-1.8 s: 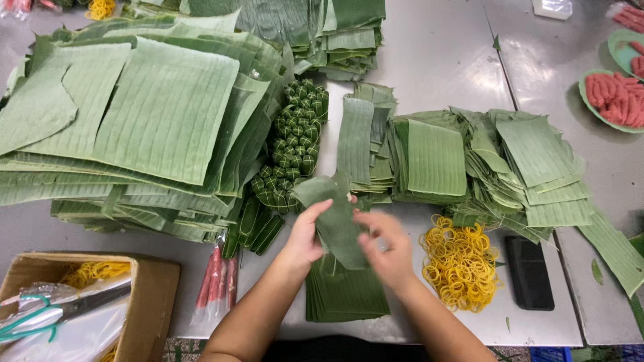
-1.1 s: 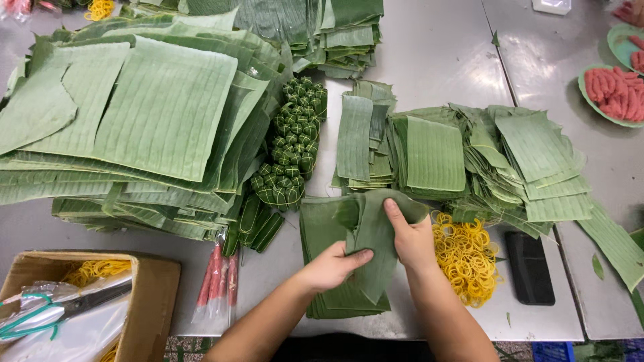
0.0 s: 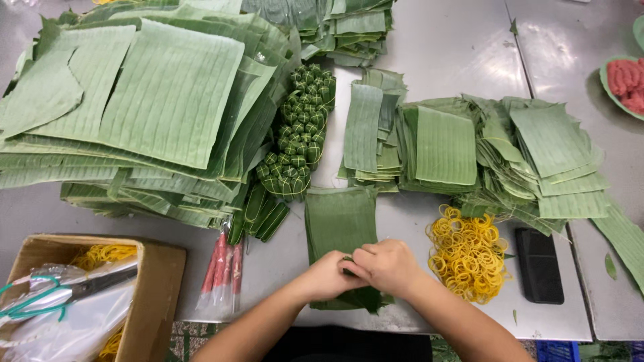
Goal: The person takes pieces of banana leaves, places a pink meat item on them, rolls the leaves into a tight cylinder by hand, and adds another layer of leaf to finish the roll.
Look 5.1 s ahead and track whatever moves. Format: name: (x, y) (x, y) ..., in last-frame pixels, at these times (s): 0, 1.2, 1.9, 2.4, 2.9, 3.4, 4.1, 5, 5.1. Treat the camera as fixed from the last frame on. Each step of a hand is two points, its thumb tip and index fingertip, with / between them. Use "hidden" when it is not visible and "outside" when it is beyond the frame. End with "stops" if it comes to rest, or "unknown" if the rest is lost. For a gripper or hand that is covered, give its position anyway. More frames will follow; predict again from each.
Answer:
banana leaf pieces forming a roll: (357, 280) (341, 252) (342, 247) (346, 254) (346, 251) (351, 236) (344, 270) (348, 250) (352, 258)
pink meat stick in plastic: hidden (233, 274) (243, 252) (344, 260) hidden hidden hidden hidden hidden
left hand: (366, 283)/(363, 279) (216, 252)/(212, 255) (244, 257)/(244, 250) (323, 250)/(329, 251) (337, 272)/(343, 261) (343, 253)/(348, 242) (338, 316)/(342, 298) (348, 251)/(343, 241) (345, 267)/(344, 253)
right hand: (344, 268)/(364, 264) (339, 272)/(334, 256) (339, 277)/(337, 255) (363, 267)/(366, 275) (352, 271)/(351, 253) (353, 252)/(354, 238) (349, 269)/(349, 253) (352, 276)/(353, 256) (350, 274)/(353, 257)

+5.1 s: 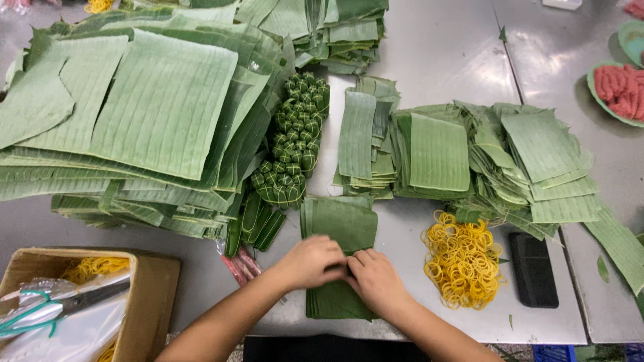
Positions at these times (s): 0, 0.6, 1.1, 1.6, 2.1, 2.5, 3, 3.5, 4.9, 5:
banana leaf pieces forming a roll: (347, 263) (348, 247) (349, 198) (349, 211) (359, 252) (367, 257) (362, 272) stops
left hand: (340, 273)/(339, 259) (337, 262)/(344, 242) (345, 213)/(345, 194) (362, 227)/(362, 206) (362, 257)/(364, 231) (360, 300)/(360, 219) (358, 283)/(372, 242) (350, 269)/(373, 260) (368, 310)/(362, 236) (367, 309)/(362, 235)
right hand: (346, 279)/(348, 262) (353, 257)/(353, 240) (342, 220)/(355, 187) (364, 232)/(375, 201) (355, 293)/(350, 238) (373, 291)/(366, 240) (358, 290)/(358, 268) (351, 279)/(353, 260) (466, 239)/(472, 237) (469, 239)/(476, 235)

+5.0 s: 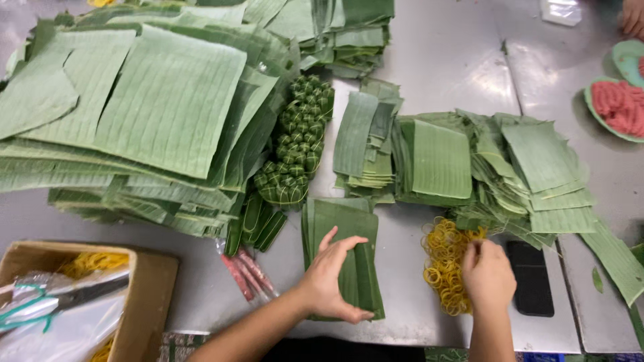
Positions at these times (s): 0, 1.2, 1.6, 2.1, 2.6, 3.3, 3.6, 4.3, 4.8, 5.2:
banana leaf pieces forming a roll: (360, 277) (340, 254) (324, 245) (347, 248) (320, 283) (272, 229) stops
banana leaf strips forming a roll: (354, 134) (354, 134) (354, 134) (354, 134) (354, 134) (337, 137) (282, 201) (313, 193) (363, 234) (351, 284)
yellow rubber band: (477, 239) (339, 253) (346, 256) (343, 248) (334, 283) hidden hidden hidden hidden hidden
left hand: (366, 315)/(363, 240) (344, 282)/(331, 215) (341, 263)/(307, 206) (355, 279)/(339, 211) (321, 319)/(335, 243) (289, 227)/(297, 208) (287, 208)/(299, 196) (306, 187)/(333, 184) (350, 244)/(360, 245) (361, 282)/(363, 275)
right hand: (466, 248)/(472, 245) (349, 291)/(352, 285) (399, 293)/(367, 278) (354, 272)/(344, 246) (351, 251)/(338, 250) (339, 171)/(338, 158) (325, 167)/(324, 174) (330, 229)/(334, 197) (373, 236)/(370, 221) (354, 268)/(367, 259)

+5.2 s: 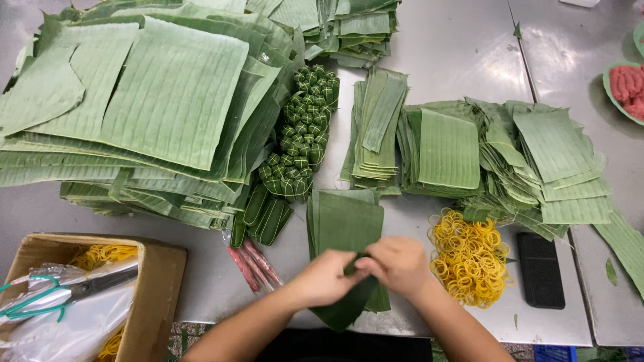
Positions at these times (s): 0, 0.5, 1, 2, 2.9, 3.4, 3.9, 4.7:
banana leaf strips forming a roll: (354, 277) (374, 253) (344, 246) (343, 249) (349, 248) (355, 249) (353, 231) (362, 241)
pink meat stick in plastic: hidden hidden (266, 268) (287, 260) (345, 263) hidden hidden hidden
bunch of plastic-wrapped meat sticks: (254, 264) (249, 259) (262, 275) (258, 274) (260, 282) stops
left hand: (366, 275)/(369, 268) (277, 274)/(268, 266) (250, 275)/(261, 262) (287, 269)/(284, 254) (342, 277)/(336, 261) (348, 265)/(350, 255) (348, 243)/(355, 233) (350, 241)/(342, 234)
right hand: (359, 261)/(372, 252) (372, 253)/(367, 236) (346, 277)/(330, 263) (336, 283)/(331, 257) (354, 275)/(354, 259) (359, 269)/(359, 251) (360, 251)/(358, 240) (363, 246)/(368, 233)

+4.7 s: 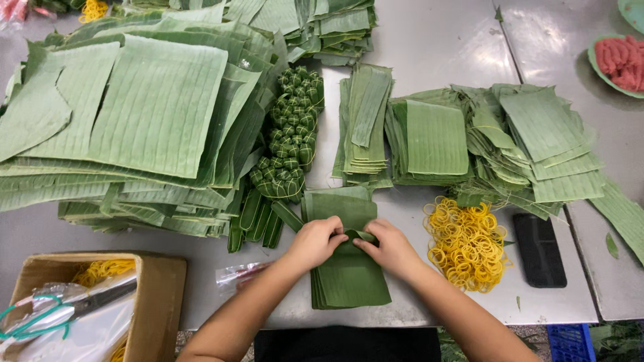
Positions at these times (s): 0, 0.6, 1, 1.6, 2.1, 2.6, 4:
banana leaf strips forming a roll: (354, 236) (349, 244) (347, 232) (341, 214) (355, 250) (359, 246) (373, 255)
left hand: (346, 238)/(337, 232) (345, 251)/(344, 240) (342, 243)/(341, 229) (346, 224)/(340, 201) (354, 253)/(361, 235) (363, 286)/(357, 221) (362, 284)/(374, 238)
right hand: (358, 242)/(363, 229) (352, 256)/(353, 240) (352, 242)/(352, 229) (355, 224)/(353, 199) (369, 290)/(360, 243) (372, 276)/(358, 235) (384, 246)/(372, 238)

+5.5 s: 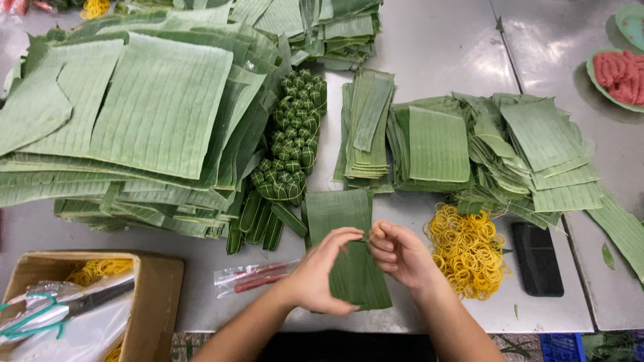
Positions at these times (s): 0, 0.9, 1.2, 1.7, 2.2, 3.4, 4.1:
banana leaf strips forming a roll: (347, 269) (323, 236) (336, 240) (328, 253) (349, 255) (272, 225) (272, 225)
yellow rubber band: (368, 237) (330, 253) (332, 242) (352, 242) (342, 266) hidden hidden
narrow banana leaf piece: (371, 116) (371, 116) (371, 116) (371, 116) (371, 116) (345, 167) (339, 261)
left hand: (356, 311)/(354, 233) (336, 270)/(321, 209) (336, 266)/(347, 223) (358, 272)/(322, 234) (351, 291)/(347, 220) (317, 200)/(328, 188) (318, 227)/(345, 230)
right hand: (387, 225)/(380, 237) (347, 293)/(341, 284) (341, 275)/(345, 269) (357, 241)/(350, 213) (358, 259)/(345, 236) (356, 192)/(362, 194) (353, 295)/(330, 272)

